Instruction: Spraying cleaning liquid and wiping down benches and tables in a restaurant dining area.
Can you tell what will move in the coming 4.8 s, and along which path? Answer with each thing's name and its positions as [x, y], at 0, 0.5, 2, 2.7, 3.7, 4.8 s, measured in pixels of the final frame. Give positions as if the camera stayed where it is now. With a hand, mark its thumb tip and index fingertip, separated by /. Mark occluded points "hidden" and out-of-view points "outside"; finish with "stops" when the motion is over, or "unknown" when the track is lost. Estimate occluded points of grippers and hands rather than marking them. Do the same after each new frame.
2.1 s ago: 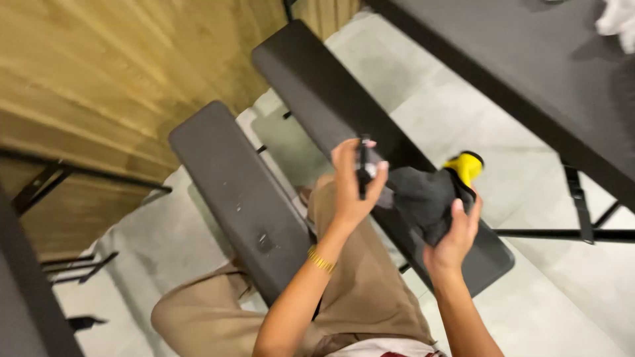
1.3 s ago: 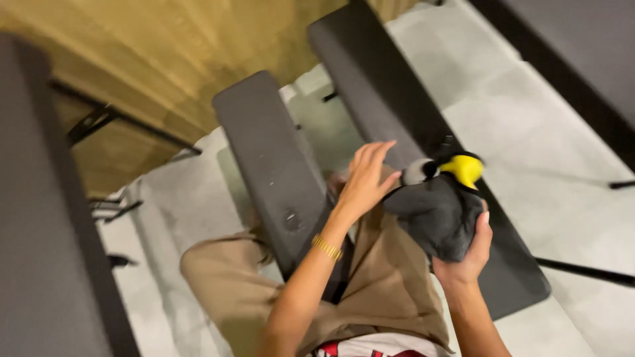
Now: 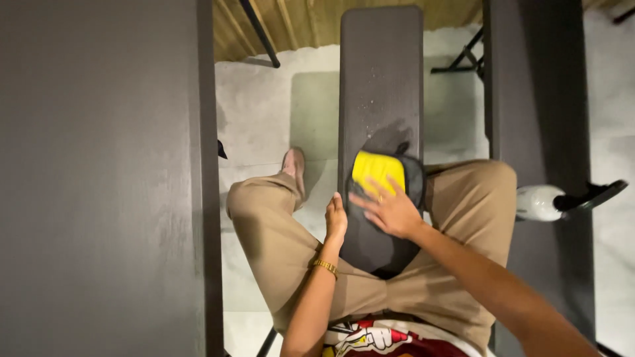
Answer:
yellow and grey cleaning cloth: [385, 182] [399, 153] [357, 223] [353, 261] [399, 228] [387, 233]
left hand: [335, 193]/[340, 195] [334, 201]/[342, 212] [309, 242]/[326, 235] [295, 250]/[305, 246] [320, 240]/[327, 244] [315, 233]/[325, 241]
right hand: [364, 215]/[348, 198] [377, 184]/[363, 168] [343, 260]/[329, 246] [348, 301]/[330, 295] [397, 220]/[411, 214] [355, 255]/[344, 235]

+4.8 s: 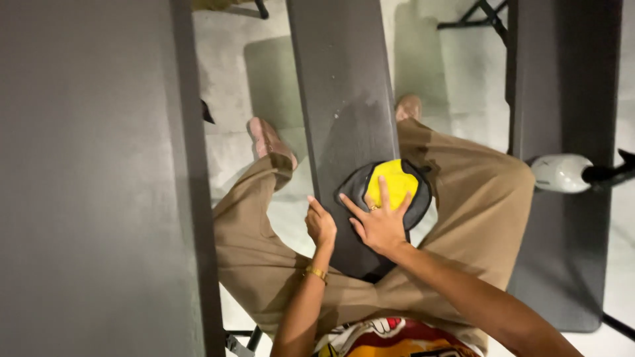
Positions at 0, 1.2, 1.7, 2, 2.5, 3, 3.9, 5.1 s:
yellow and grey cleaning cloth: [387, 194] [344, 184] [326, 139] [349, 106] [319, 89] [340, 155] [316, 108] [379, 146]
left hand: [309, 197]/[321, 205] [373, 188]/[337, 160] [333, 140]/[314, 132] [374, 108]/[366, 76] [325, 86]/[301, 72] [359, 169]/[355, 136] [333, 112]/[298, 101] [408, 172]/[398, 160]
right hand: [353, 219]/[341, 199] [419, 165]/[418, 150] [399, 149]/[410, 142] [398, 150]/[410, 144] [393, 153]/[408, 146] [392, 152]/[407, 145] [396, 151]/[410, 142] [424, 168]/[447, 157]

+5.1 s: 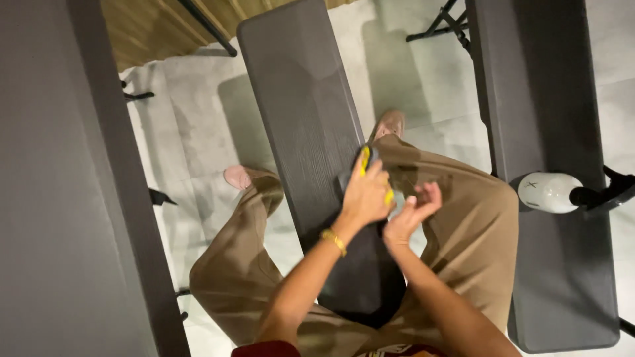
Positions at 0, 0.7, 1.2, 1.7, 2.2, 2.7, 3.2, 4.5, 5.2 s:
yellow and grey cleaning cloth: [367, 175] [355, 259] [331, 189] [375, 220] [354, 267] [341, 210] [328, 144] [314, 38] [292, 42]
left hand: [397, 202]/[387, 188] [384, 290]/[380, 262] [357, 201]/[338, 179] [291, 221]/[289, 208] [290, 228]/[295, 221] [280, 167]/[282, 164] [263, 137]/[279, 151] [265, 144]/[280, 156] [269, 143]/[284, 153]
right hand: [412, 197]/[435, 185] [384, 225]/[397, 206] [363, 230]/[377, 208] [341, 240]/[328, 221] [338, 301]/[316, 290] [311, 231]/[298, 211] [297, 145]/[294, 118] [280, 18]/[303, 16] [250, 55]/[248, 25]

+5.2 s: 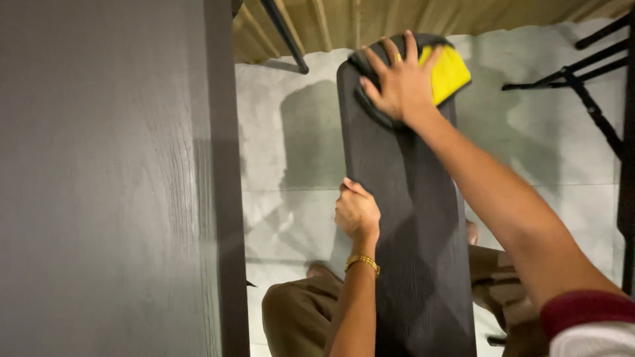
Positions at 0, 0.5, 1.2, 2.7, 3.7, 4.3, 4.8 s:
yellow and grey cleaning cloth: [415, 77] [384, 82] [355, 81] [411, 70] [443, 207] [376, 91] [346, 132]
left hand: [347, 181]/[357, 195] [342, 183]/[354, 197] [338, 185]/[348, 199] [340, 185]/[354, 201] [344, 189]/[357, 204] [343, 196]/[357, 212] [337, 198]/[331, 195]
right hand: [360, 81]/[365, 48] [336, 104]/[327, 74] [305, 101]/[322, 81] [402, 35]/[418, 29] [414, 174]/[444, 141] [324, 84]/[337, 80] [304, 156]/[319, 140]

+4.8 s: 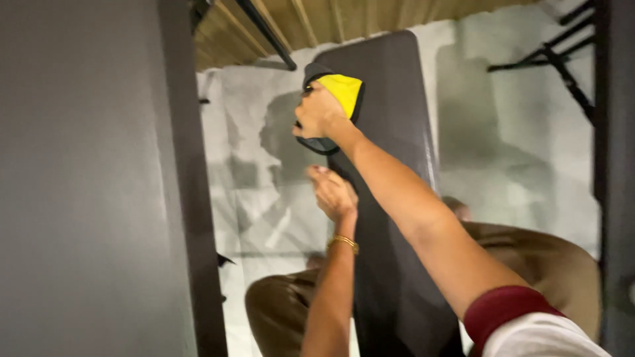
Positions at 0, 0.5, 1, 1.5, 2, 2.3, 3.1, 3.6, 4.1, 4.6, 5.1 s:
yellow and grey cleaning cloth: [330, 107] [362, 174] [419, 262] [446, 301] [435, 235] [421, 179] [401, 54] [402, 46] [410, 64] [439, 157] [442, 211]
left hand: [324, 170]/[318, 168] [310, 251]/[308, 243] [346, 259]/[339, 252] [356, 244]/[350, 245] [440, 260]/[419, 220] [434, 204]/[407, 147] [412, 60]/[381, 14] [408, 49]/[376, 4] [420, 80]/[388, 28] [457, 179]/[426, 123] [474, 257]/[459, 199]
right hand: [291, 131]/[306, 116] [322, 195]/[336, 181] [377, 287]/[368, 262] [397, 294]/[401, 260] [384, 234]/[394, 199] [375, 205]/[383, 172] [398, 179]/[398, 154] [403, 189]/[401, 164] [409, 216]/[407, 190] [441, 278]/[439, 246] [388, 282]/[381, 247]

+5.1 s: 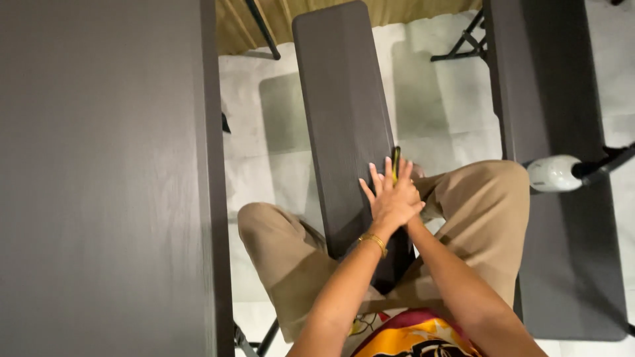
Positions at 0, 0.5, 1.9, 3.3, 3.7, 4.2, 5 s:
yellow and grey cleaning cloth: [397, 174] [391, 223] [350, 238] [335, 270] [359, 319] outside outside
white spray bottle with black trigger: [569, 173] [569, 173] [568, 155] [380, 186] [336, 211] [395, 272] [394, 255]
left hand: [424, 207]/[408, 163] [394, 257]/[374, 218] [385, 243]/[360, 211] [334, 276]/[322, 273] [373, 298]/[344, 300] outside outside
right hand: [360, 235]/[353, 207] [354, 245]/[344, 220] [538, 153]/outside [365, 186]/[360, 169] [321, 217]/[304, 205] [393, 313]/[370, 297] [386, 295]/[378, 289]

